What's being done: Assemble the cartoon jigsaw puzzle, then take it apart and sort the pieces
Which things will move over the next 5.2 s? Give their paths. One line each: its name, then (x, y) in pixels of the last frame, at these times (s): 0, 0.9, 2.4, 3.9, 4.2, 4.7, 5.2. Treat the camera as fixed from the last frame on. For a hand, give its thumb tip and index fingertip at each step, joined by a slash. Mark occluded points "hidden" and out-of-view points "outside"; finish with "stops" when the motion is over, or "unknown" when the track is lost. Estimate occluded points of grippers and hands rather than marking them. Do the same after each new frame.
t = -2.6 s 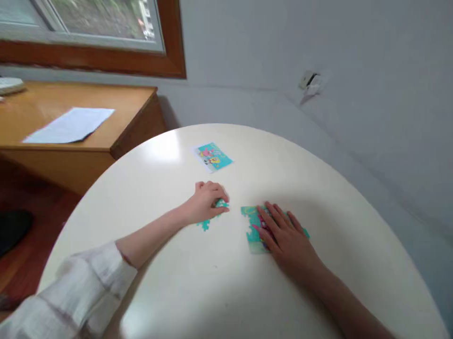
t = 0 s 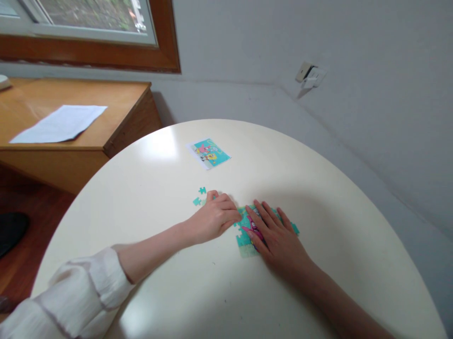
left hand: (240, 219)/(238, 224) (240, 220)/(238, 224) (232, 226)/(228, 227) (228, 242)/(232, 233) (229, 241)/(232, 233) (233, 223)/(228, 224) (235, 223)/(233, 223)
right hand: (250, 230)/(245, 208) (250, 230)/(246, 209) (250, 232)/(245, 210) (249, 232)/(238, 222) stops

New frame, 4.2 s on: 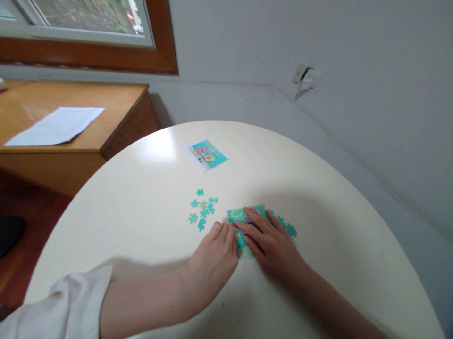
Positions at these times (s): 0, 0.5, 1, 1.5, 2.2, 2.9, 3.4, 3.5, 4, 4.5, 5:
left hand: (227, 245)/(230, 236) (231, 225)/(225, 227) (233, 226)/(230, 225) (235, 230)/(233, 230) (235, 227)/(233, 229) (232, 218)/(235, 222) (232, 220)/(235, 225) (233, 221)/(235, 226) (229, 218)/(230, 225) (227, 215)/(232, 223) (230, 217)/(233, 222)
right hand: (247, 233)/(235, 224) (247, 235)/(237, 223) (247, 234)/(237, 225) (247, 235)/(237, 225) (246, 235)/(236, 219) (247, 235)/(235, 215) (247, 235)/(235, 217) (246, 235)/(234, 218) (238, 220)/(235, 224) (239, 217)/(234, 223) (241, 217)/(239, 223)

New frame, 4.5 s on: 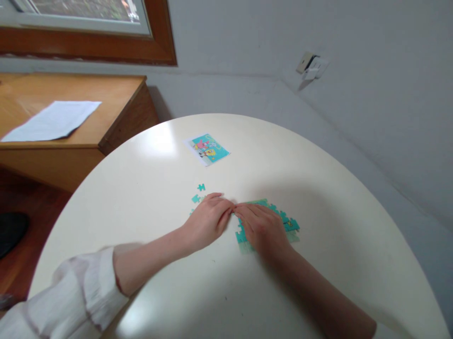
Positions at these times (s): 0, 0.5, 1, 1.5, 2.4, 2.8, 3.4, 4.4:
small turquoise jigsaw piece: (234, 207) (237, 208) (303, 190) (302, 191) (289, 208) (287, 209) stops
left hand: (229, 209)/(234, 216) (232, 211)/(235, 216) (238, 224)/(245, 221) (244, 249)/(260, 232) (240, 244)/(260, 232) (241, 244)/(259, 233) (241, 243)/(259, 232) (241, 236)/(258, 226)
right hand: (240, 211)/(235, 217) (243, 211)/(241, 217) (308, 189)/(305, 190) (300, 191)/(302, 186) (291, 208)/(287, 210) (288, 209)/(285, 211) (288, 209)/(286, 211) (302, 190)/(294, 188)

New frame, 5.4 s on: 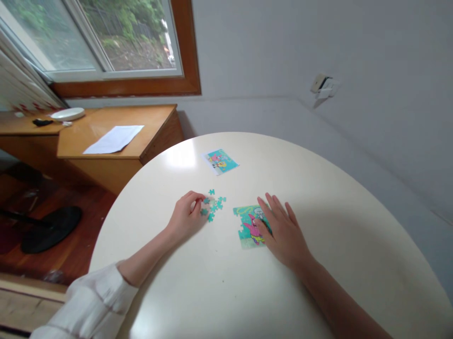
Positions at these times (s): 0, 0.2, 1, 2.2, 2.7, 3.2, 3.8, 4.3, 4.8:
small turquoise jigsaw piece: (204, 212) (204, 212) (205, 212) (204, 213) (206, 213) (222, 222) (233, 239) (280, 205) (275, 210)
left hand: (199, 201)/(206, 202) (196, 202)/(204, 202) (201, 213)/(208, 211) (204, 215)/(204, 213) (205, 215)/(205, 216) (223, 223)/(222, 221) (236, 240)/(227, 244) (239, 280)/(256, 254) (236, 278)/(252, 256)
right hand: (258, 219)/(257, 200) (246, 229)/(245, 204) (247, 229)/(247, 209) (247, 228)/(248, 209) (247, 228)/(247, 209) (244, 230)/(241, 214) (237, 238)/(236, 244) (285, 203)/(284, 206) (277, 207)/(278, 209)

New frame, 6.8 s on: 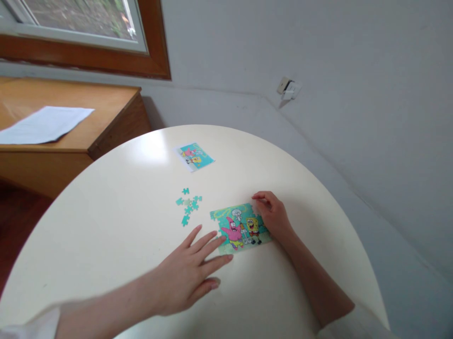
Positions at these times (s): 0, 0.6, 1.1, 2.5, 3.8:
left hand: (216, 283)/(233, 259) (217, 283)/(228, 249) (204, 250)/(217, 233) (177, 208)/(182, 204) (177, 208)/(181, 212)
right hand: (259, 201)/(253, 199) (259, 205)/(251, 208) (259, 205)/(251, 208) (258, 205)/(251, 207) (263, 200)/(260, 192)

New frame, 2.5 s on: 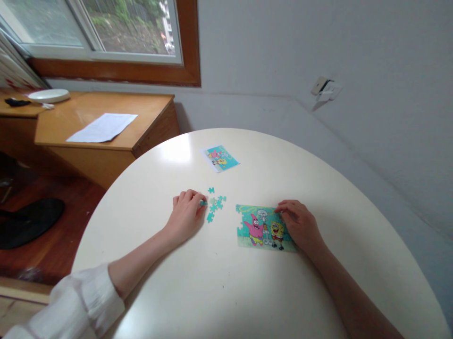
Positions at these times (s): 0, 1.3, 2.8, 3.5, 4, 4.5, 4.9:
right hand: (284, 213)/(277, 214) (292, 207)/(288, 198) (290, 208)/(285, 200) stops

